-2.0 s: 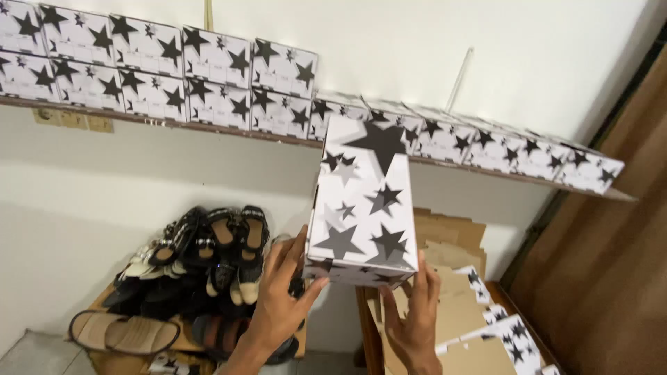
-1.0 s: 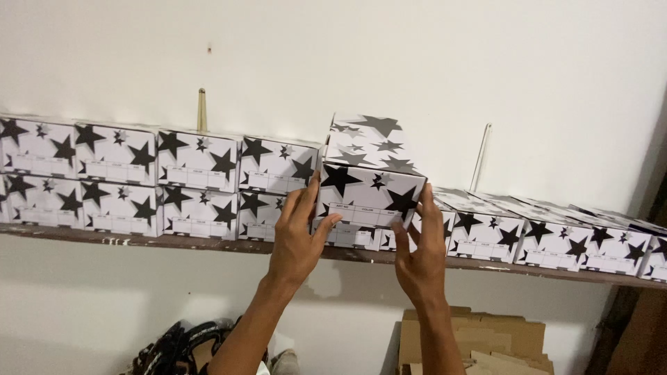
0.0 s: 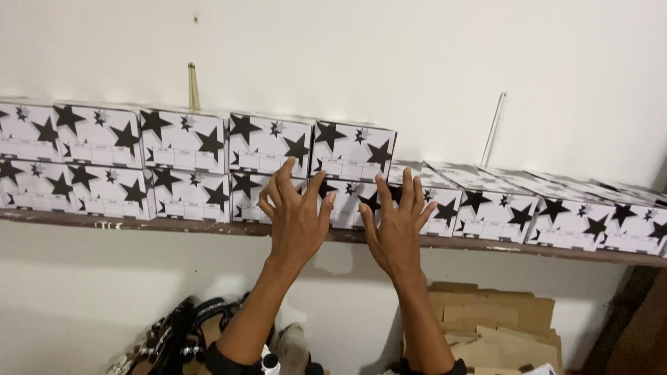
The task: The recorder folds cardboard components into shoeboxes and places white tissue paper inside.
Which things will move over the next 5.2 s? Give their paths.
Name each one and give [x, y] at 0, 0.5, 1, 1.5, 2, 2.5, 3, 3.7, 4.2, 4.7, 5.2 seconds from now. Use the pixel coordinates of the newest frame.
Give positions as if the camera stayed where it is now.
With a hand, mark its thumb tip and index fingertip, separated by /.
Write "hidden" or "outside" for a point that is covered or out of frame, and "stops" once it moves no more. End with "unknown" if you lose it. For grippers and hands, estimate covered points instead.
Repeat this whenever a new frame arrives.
left hand: [332, 195]/[320, 175] outside/[362, 366] outside outside outside outside outside outside outside outside outside
right hand: [363, 206]/[378, 179] outside/[411, 360] outside outside outside outside outside unknown

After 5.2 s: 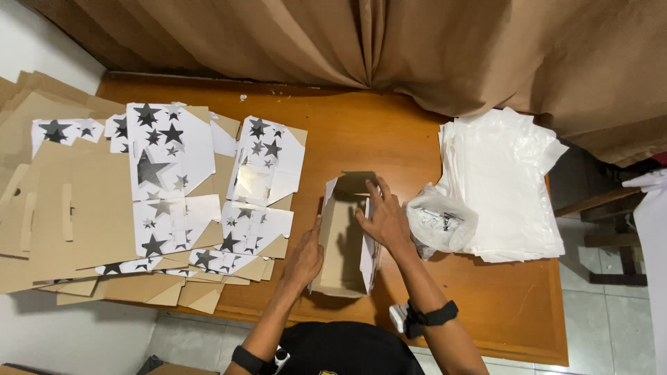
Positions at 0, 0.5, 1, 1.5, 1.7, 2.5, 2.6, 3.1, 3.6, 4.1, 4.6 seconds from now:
white shoebox with black stars: [347, 234] [354, 227] [360, 228] [358, 220] [357, 220] [355, 219] [356, 221] [356, 228] [356, 228] [354, 237] [355, 245]
left hand: [318, 245]/[316, 216] [328, 229]/[328, 200] [357, 262]/[345, 213] [363, 257]/[349, 207] [359, 239]/[346, 207] [357, 239]/[344, 205] [357, 240]/[343, 206] [356, 243]/[346, 207] [354, 246]/[344, 210] [355, 255]/[343, 221] [359, 260]/[345, 226]
right hand: [358, 212]/[371, 181] [360, 210]/[392, 180] [360, 228]/[390, 192] [365, 217]/[391, 195] [368, 225]/[389, 194] [360, 285]/[364, 265] [361, 269]/[364, 262] [368, 254]/[376, 250] [361, 249]/[367, 245] [374, 219]/[376, 209] [372, 208]/[358, 195]

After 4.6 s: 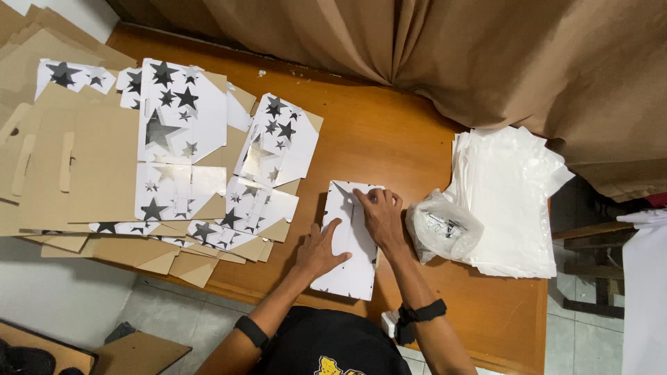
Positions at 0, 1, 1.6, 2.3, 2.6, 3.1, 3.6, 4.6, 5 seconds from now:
white shoebox with black stars: [348, 240] [347, 240] [346, 241] [335, 223] [338, 225] [340, 237] [344, 202] [342, 210] [347, 202]
left hand: [349, 256]/[339, 221] [348, 236]/[336, 216] [348, 239]/[334, 217] [333, 232]/[292, 211] [307, 199]/[282, 182] [309, 198]/[290, 202] [303, 218]/[284, 199] [298, 233]/[289, 216] [314, 239]/[302, 222]
right hand: [369, 206]/[356, 191] [370, 221]/[357, 209] [363, 224]/[367, 201] [375, 224]/[380, 222] [374, 225]/[384, 224] [379, 228]/[394, 227] [380, 228]/[414, 199] [377, 244]/[394, 222] [399, 258]/[419, 238]

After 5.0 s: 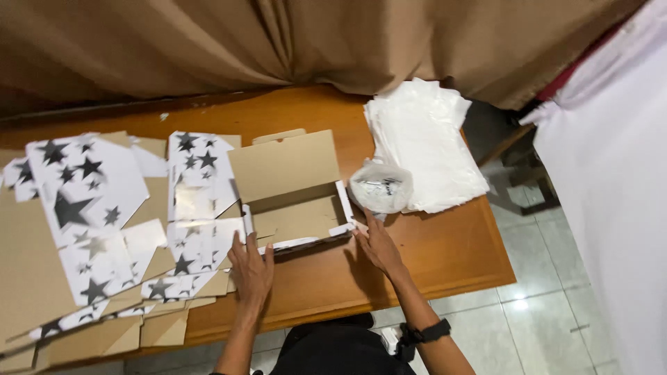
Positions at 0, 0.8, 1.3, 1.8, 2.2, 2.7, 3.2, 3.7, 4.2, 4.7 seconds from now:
white tissue paper sheet: hidden [460, 126] [460, 121] [469, 119] [467, 151] [379, 200] [293, 222] [282, 202] stops
left hand: [269, 245]/[254, 233] [442, 207]/[437, 200] [450, 183]/[445, 171] [461, 181]/[459, 173] [450, 203]/[439, 197] [338, 224]/[339, 219] [250, 238]/[251, 239] [238, 213]/[234, 207] [240, 212]/[238, 209] [243, 214]/[239, 214]
right hand: [356, 232]/[368, 207] [458, 212]/[463, 199] [461, 180]/[455, 160] [467, 180]/[466, 175] [449, 202]/[448, 196] [353, 246]/[357, 227] [346, 225]/[367, 210] [336, 198]/[351, 191] [342, 200]/[348, 194] [347, 191]/[354, 185]

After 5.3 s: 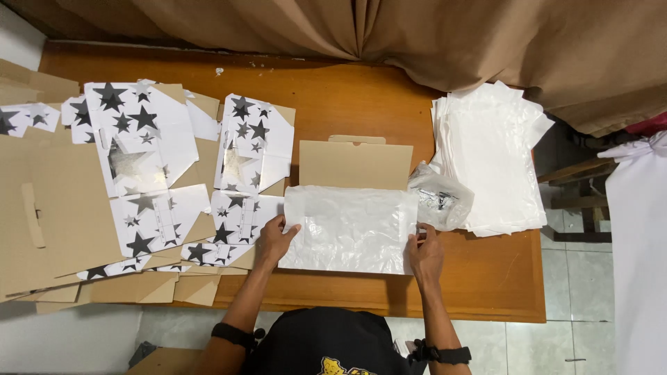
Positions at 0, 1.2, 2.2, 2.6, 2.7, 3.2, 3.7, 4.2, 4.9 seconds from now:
white shoebox with black stars: [353, 184] [353, 184] [353, 184] [353, 184] [353, 184] [353, 184] [353, 184] [353, 184] [344, 215]
white tissue paper sheet: [349, 229] [342, 244] [343, 235] stops
small white sachet: hidden hidden hidden hidden hidden [452, 216] [377, 234] [351, 242] hidden
left hand: [299, 227]/[294, 226] [322, 263]/[328, 224] [369, 242]/[368, 234] [432, 232]/[434, 220] [431, 229]/[435, 215] [449, 230]/[451, 216] [376, 236]/[378, 228] [341, 244]/[325, 243] [297, 189]/[290, 171]
right hand: [410, 236]/[418, 227] [365, 243]/[362, 222] [418, 258]/[415, 246] [449, 235]/[442, 222] [450, 228]/[443, 217] [461, 224]/[461, 217] [387, 235]/[385, 229] [354, 239]/[359, 235] [393, 200]/[409, 182]

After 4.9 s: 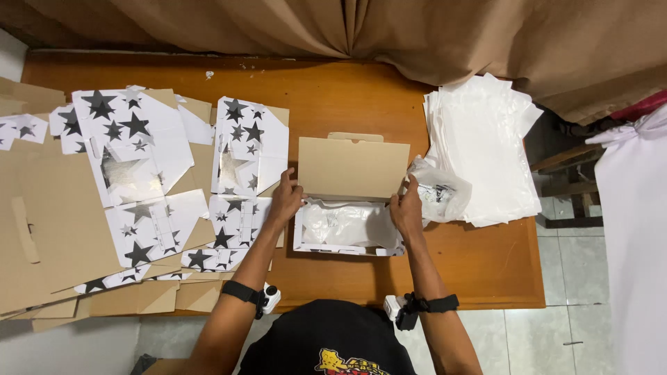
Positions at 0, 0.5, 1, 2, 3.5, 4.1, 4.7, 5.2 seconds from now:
white shoebox with black stars: [348, 211] [339, 222] [342, 221] [346, 220] [343, 218] [345, 219] [359, 217] [355, 226]
left hand: [299, 188]/[291, 170] [264, 182]/[286, 189] [299, 225]/[288, 206] [335, 248]/[343, 231] [335, 253]/[337, 232] [332, 249]/[340, 233] [327, 234]/[318, 227] [347, 278]/[308, 232]
right hand: [396, 194]/[411, 175] [422, 193]/[398, 195] [406, 225]/[399, 228] [383, 235]/[411, 219] [353, 254]/[355, 237] [353, 247]/[349, 238] [385, 248]/[406, 230] [370, 270]/[399, 230]

